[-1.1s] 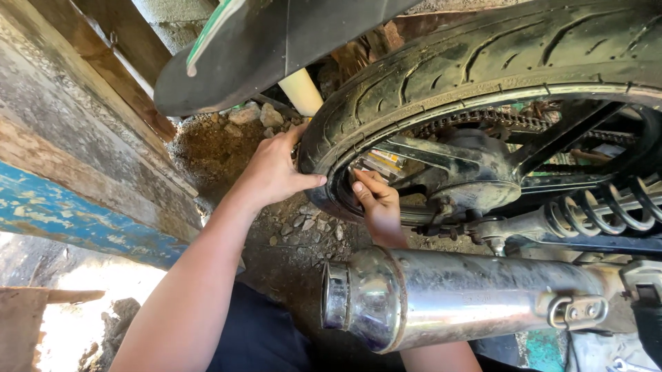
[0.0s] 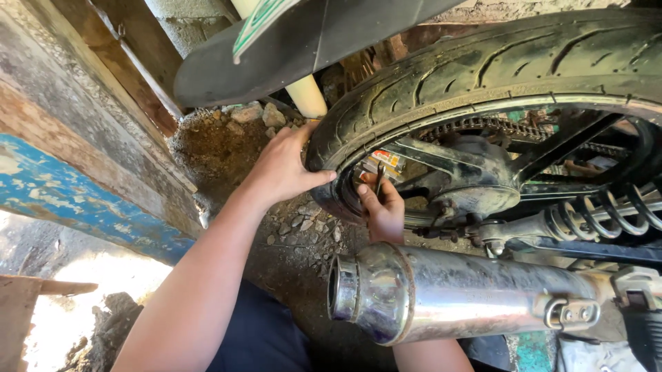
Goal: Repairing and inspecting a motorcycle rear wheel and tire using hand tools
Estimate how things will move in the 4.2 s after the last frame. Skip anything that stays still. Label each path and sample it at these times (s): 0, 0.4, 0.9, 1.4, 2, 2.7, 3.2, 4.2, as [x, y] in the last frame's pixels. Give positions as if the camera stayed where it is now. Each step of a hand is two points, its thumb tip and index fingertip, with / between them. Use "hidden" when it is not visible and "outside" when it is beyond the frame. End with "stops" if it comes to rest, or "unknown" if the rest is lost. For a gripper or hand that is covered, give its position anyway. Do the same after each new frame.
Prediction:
slim metal tire lever: [379, 181] [381, 182] [373, 179] [363, 179] [359, 179] [350, 184] [361, 179] [352, 186]
right hand: [360, 188]/[364, 179] [360, 191]/[366, 182] [369, 192]/[369, 177] [360, 190]/[365, 170] [355, 188]/[360, 168] [333, 199]/[348, 177] [357, 187]/[367, 170] [337, 200]/[347, 182]

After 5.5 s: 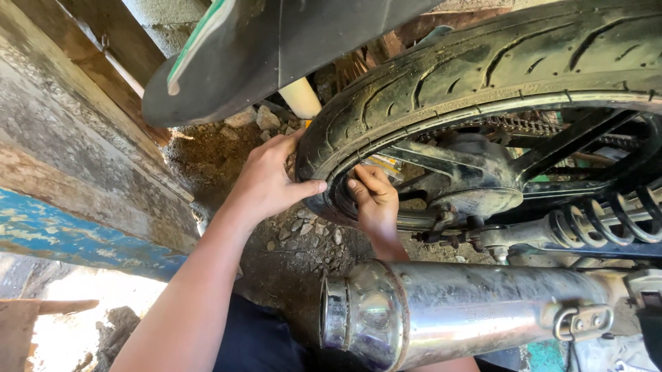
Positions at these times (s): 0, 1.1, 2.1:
right hand: [350, 182]/[356, 164] [341, 193]/[350, 174] [350, 184]/[354, 166]

